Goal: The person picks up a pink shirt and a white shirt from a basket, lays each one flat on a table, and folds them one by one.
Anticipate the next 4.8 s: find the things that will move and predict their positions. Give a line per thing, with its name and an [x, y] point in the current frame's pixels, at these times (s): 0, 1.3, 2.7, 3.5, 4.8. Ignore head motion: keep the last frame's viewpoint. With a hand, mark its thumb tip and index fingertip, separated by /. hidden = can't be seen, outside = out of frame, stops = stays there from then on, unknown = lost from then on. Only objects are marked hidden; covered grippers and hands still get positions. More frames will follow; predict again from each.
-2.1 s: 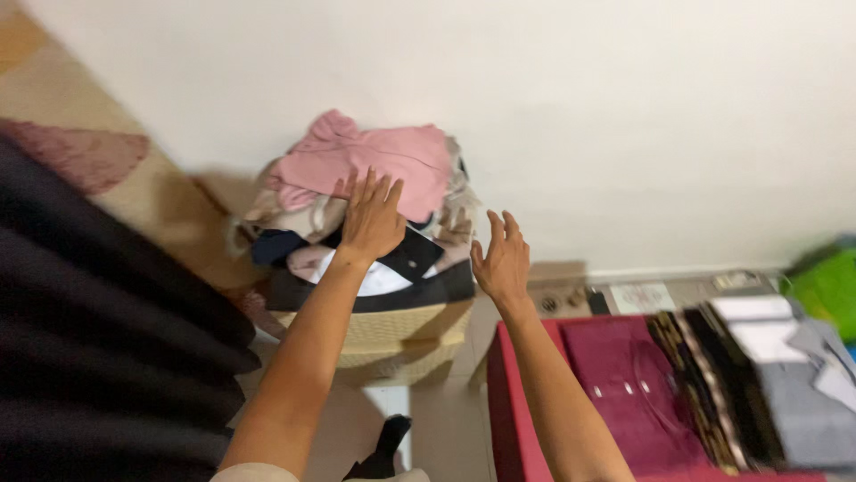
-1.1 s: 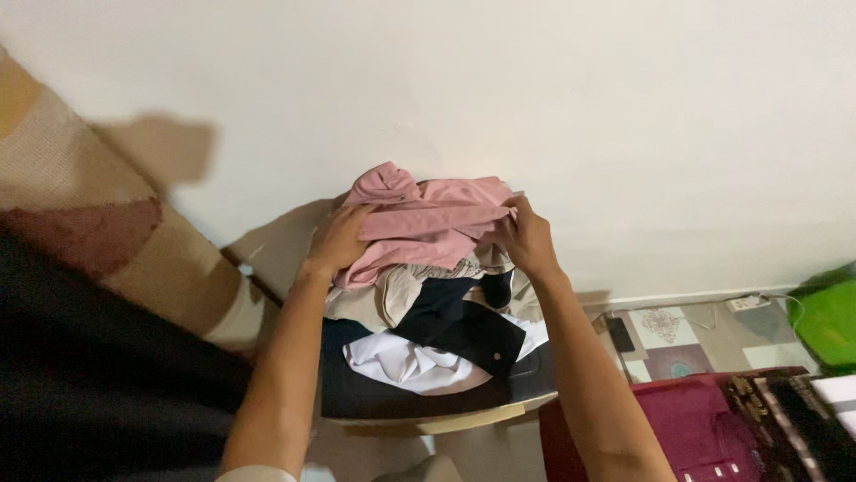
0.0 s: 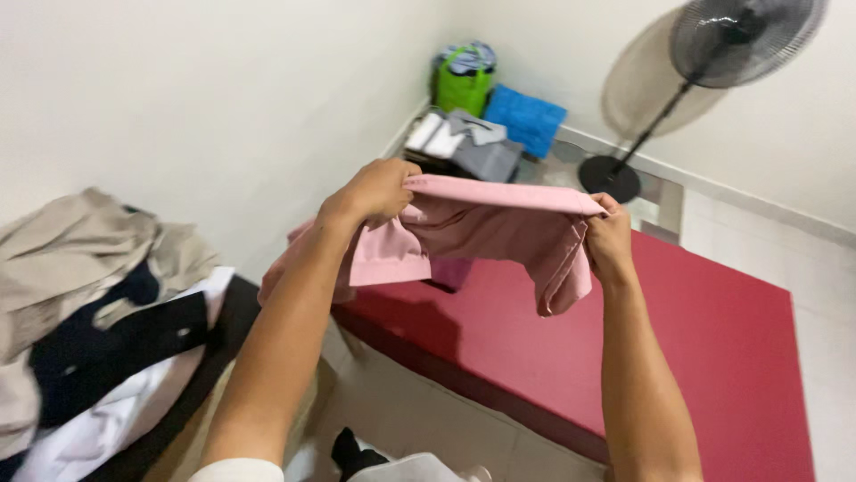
pink shirt: [448, 230] [594, 302] [598, 272] [588, 307] [586, 328]
left hand: [397, 195]/[408, 199] [547, 208]/[548, 210] [503, 267]/[497, 269] [475, 367]/[496, 346] [431, 319]/[424, 311]
right hand: [580, 204]/[577, 202] [671, 310]/[669, 308] [670, 325]/[663, 315] [688, 425]/[686, 422] [727, 463]/[744, 462]

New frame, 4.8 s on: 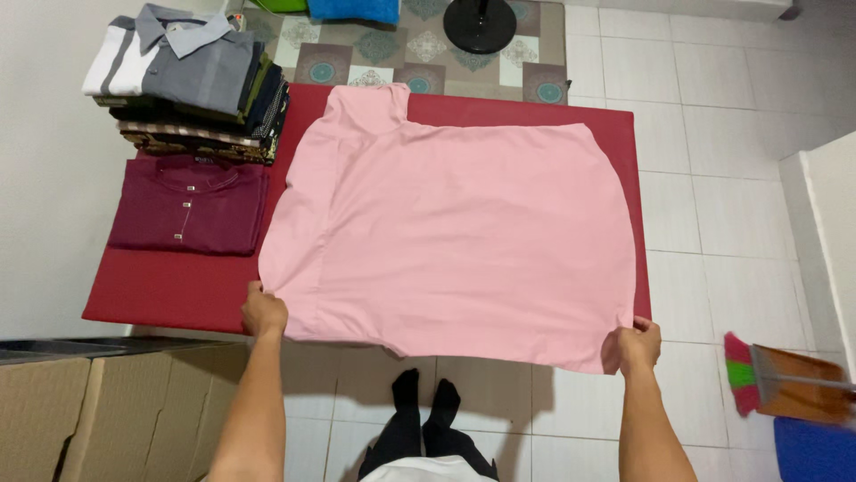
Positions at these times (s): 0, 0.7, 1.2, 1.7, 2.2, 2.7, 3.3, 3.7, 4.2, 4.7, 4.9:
pink shirt: [448, 241] [436, 250] [438, 239] [435, 234] [433, 235] [430, 228] [445, 239] [455, 244] [437, 241] [444, 233] [439, 244]
left hand: [271, 294]/[264, 286] [524, 238]/[528, 222] [516, 233]/[525, 212] [521, 232]/[536, 211] [542, 237]/[550, 214] [546, 225]/[559, 203] [517, 212]/[533, 207] [442, 178]/[448, 164] [390, 152]/[395, 151] [443, 172]/[432, 145] [381, 183]/[368, 160]
right hand: [616, 329]/[635, 321] [550, 276]/[549, 266] [608, 259]/[631, 263] [611, 248]/[635, 239] [610, 278]/[625, 272] [561, 345]/[563, 345] [586, 269]/[602, 257] [563, 187]/[568, 180] [571, 164]/[581, 164] [498, 167]/[506, 145] [515, 171]/[528, 147]

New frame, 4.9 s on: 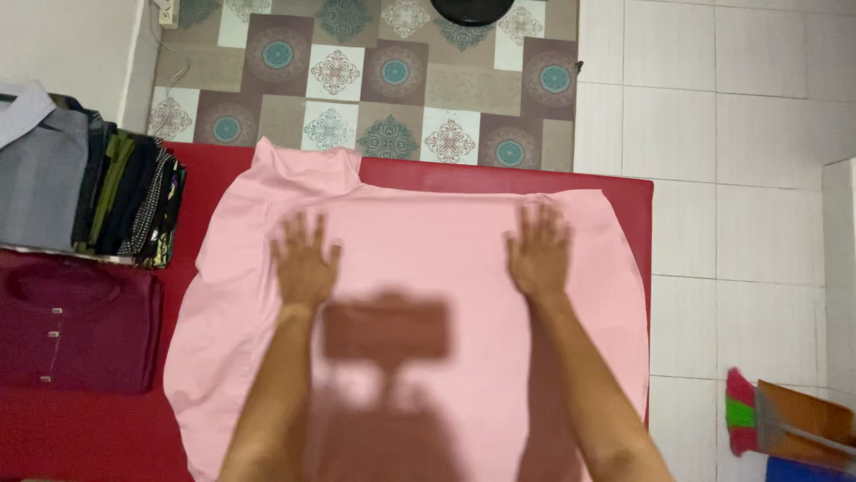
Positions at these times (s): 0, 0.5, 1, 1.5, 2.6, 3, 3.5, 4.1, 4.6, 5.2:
pink shirt: [408, 332] [426, 333] [423, 325] [414, 322] [428, 333] [425, 333] [415, 336] [420, 350] [419, 309] [424, 326]
left hand: [337, 246]/[319, 215] [400, 306]/[395, 272] [414, 356]/[412, 319] [328, 375]/[303, 340] [234, 425]/[232, 413] [246, 438]/[250, 429] [246, 446]/[254, 439] outside/[255, 466] [242, 356]/[255, 339] [265, 362]/[266, 348]
right hand: [508, 234]/[527, 201] [442, 302]/[453, 269] [421, 355]/[435, 321] [545, 389]/[575, 364] [606, 454]/[629, 456] [604, 475]/[616, 464] outside/[603, 481] [619, 481]/[638, 473] [625, 379]/[626, 377] [350, 409]/[343, 397]

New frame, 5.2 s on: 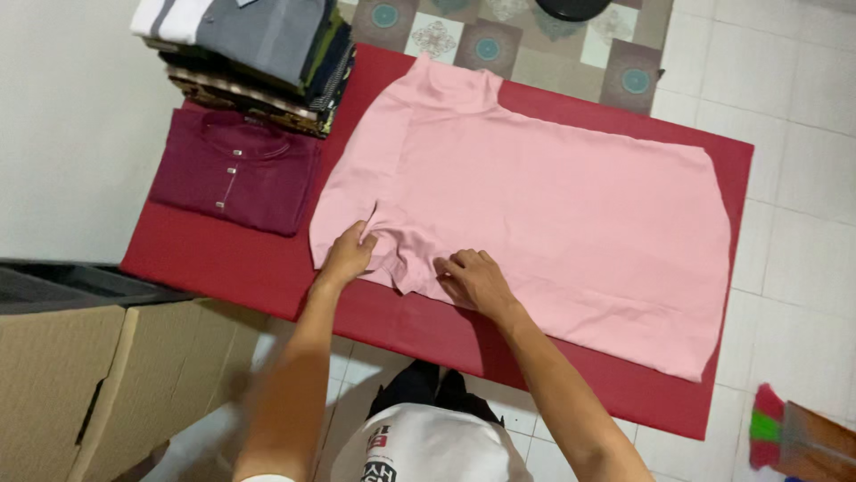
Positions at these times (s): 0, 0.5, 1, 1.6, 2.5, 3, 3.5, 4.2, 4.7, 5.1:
pink shirt: [522, 221] [509, 212] [503, 205] [511, 205] [505, 204] [505, 210] [497, 212] [483, 203] [488, 205] [496, 207]
left hand: [378, 232]/[374, 226] [373, 216]/[364, 195] [346, 242]/[329, 227] [460, 244]/[464, 236] [390, 263]/[363, 232] [379, 274]/[337, 238] [383, 277]/[337, 236] [389, 281]/[331, 226] [333, 250]/[323, 218] [328, 252]/[328, 236]
right hand: [447, 279]/[443, 268] [496, 210]/[502, 205] [592, 286]/[599, 279] [625, 274]/[629, 269] [619, 300]/[637, 272] [508, 207]/[521, 182] [453, 160]/[458, 153] [401, 240]/[388, 212] [426, 159]/[433, 148] [485, 224]/[470, 216]

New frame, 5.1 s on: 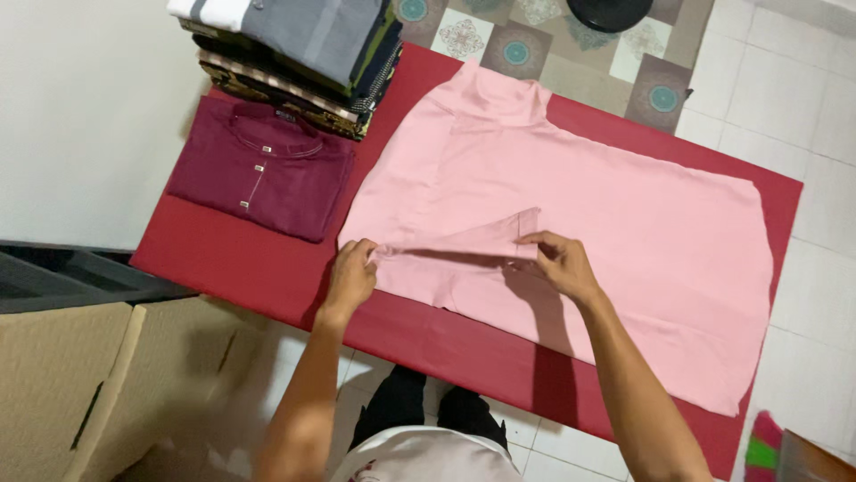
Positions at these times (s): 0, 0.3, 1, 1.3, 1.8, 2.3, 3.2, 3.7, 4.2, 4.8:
pink shirt: [555, 238] [557, 239] [560, 237] [548, 229] [555, 237] [549, 238] [541, 244] [546, 253] [541, 262] [553, 273]
left hand: [373, 263]/[375, 247] [366, 263]/[375, 262] [430, 293]/[453, 271] [408, 286]/[448, 268] [391, 278]/[422, 249] [381, 280]/[414, 254] [496, 269]/[487, 253] [512, 299]/[510, 252] [446, 172]/[444, 153] [463, 121]/[463, 119]
right hand: [539, 253]/[524, 243] [524, 298]/[522, 297] [573, 329]/[584, 292] [643, 382]/[638, 341] [696, 404]/[673, 361] [695, 402]/[679, 366] [685, 348]/[688, 340] [645, 352]/[657, 323] [688, 258]/[703, 229] [709, 226]/[704, 215]

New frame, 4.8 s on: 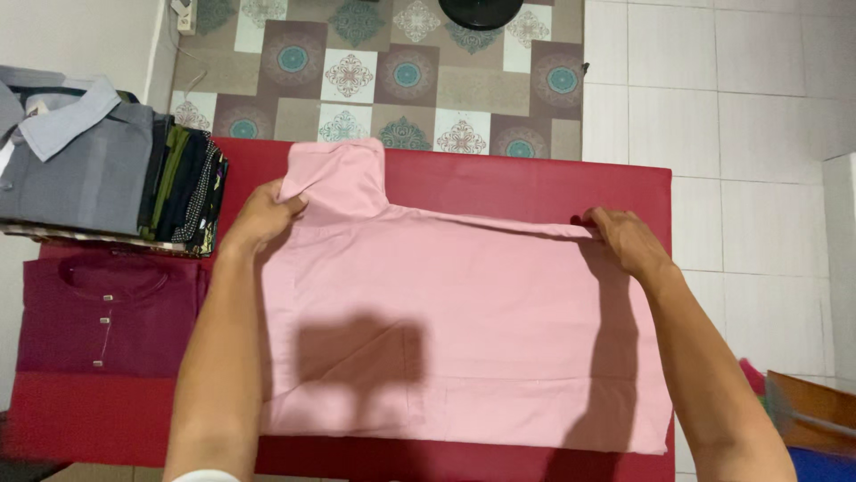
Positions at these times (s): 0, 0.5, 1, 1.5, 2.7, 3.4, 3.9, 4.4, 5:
pink shirt: [455, 321] [442, 344] [434, 341] [452, 350] [445, 337] [434, 335] [431, 340] [430, 342] [444, 344]
left hand: [309, 198]/[314, 192] [309, 313]/[306, 292] [281, 302]/[276, 307] [300, 290]/[306, 287] [269, 266]/[232, 241] [266, 293]/[251, 257] [394, 294]/[377, 258] [277, 314]/[253, 286] [299, 402]/[278, 383]
right hand: [598, 233]/[591, 222] [594, 312]/[589, 302] [537, 315]/[531, 292] [364, 276]/[361, 262] [548, 319]/[549, 305] [606, 315]/[646, 299] [419, 300]/[427, 263] [581, 289]/[610, 260] [367, 381]/[366, 373]

